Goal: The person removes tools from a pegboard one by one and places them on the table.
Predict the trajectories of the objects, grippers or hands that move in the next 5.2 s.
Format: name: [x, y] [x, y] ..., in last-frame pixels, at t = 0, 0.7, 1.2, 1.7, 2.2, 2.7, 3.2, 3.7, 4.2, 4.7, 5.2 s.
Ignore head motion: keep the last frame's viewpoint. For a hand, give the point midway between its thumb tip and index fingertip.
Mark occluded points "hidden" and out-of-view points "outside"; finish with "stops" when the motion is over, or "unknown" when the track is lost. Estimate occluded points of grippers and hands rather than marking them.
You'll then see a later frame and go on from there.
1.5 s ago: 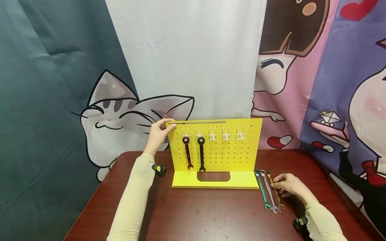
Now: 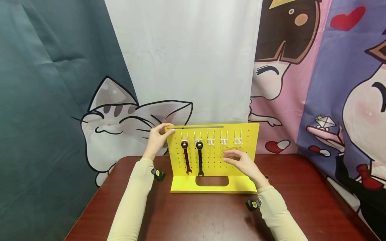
black combination wrench: [200, 159] [200, 159] [200, 159] [200, 159] [201, 161] [202, 161] [202, 161] [207, 160] [219, 156] [240, 146] [263, 140]
right hand: [224, 158] [206, 160] [200, 156] [198, 160] [199, 159] [201, 158] [201, 158] [205, 155] [218, 149] [241, 138] [265, 131]

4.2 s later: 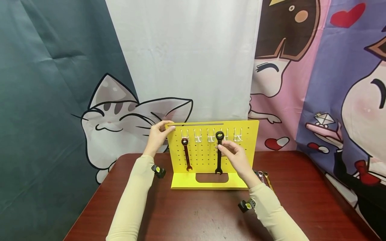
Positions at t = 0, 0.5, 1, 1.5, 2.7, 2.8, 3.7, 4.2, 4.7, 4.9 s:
black combination wrench: [219, 153] [240, 143] [263, 137] [283, 140] [286, 167] [286, 169] [282, 184] [281, 186] [278, 186] [278, 187]
right hand: [218, 146] [241, 135] [265, 128] [285, 129] [282, 150] [282, 152] [278, 170] [277, 172] [275, 174] [274, 174]

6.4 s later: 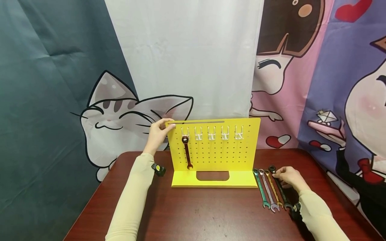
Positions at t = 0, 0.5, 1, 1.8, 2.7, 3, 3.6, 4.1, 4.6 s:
right hand: [276, 177] [277, 176] [279, 168] [264, 157] [253, 149] [245, 150] [213, 153] [193, 152] [186, 146]

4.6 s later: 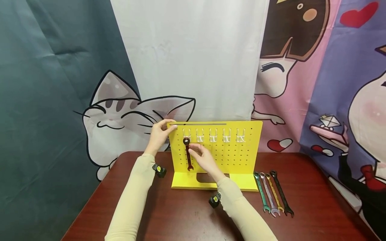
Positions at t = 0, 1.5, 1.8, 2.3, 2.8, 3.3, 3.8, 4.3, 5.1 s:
red combination wrench: [188, 154] [188, 157] [188, 159] [202, 153] [231, 141] [261, 136] [292, 140] [299, 152] [306, 174]
right hand: [188, 148] [186, 149] [186, 151] [200, 145] [230, 132] [262, 127] [293, 127] [299, 138] [303, 161]

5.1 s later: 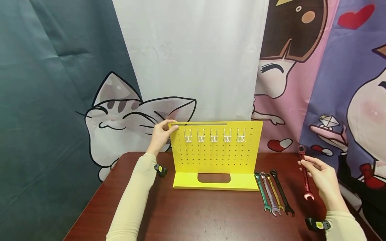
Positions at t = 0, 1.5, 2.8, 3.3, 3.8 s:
red combination wrench: [305, 173] [293, 191] [289, 193] stops
right hand: [302, 160] [290, 180] [285, 184] stops

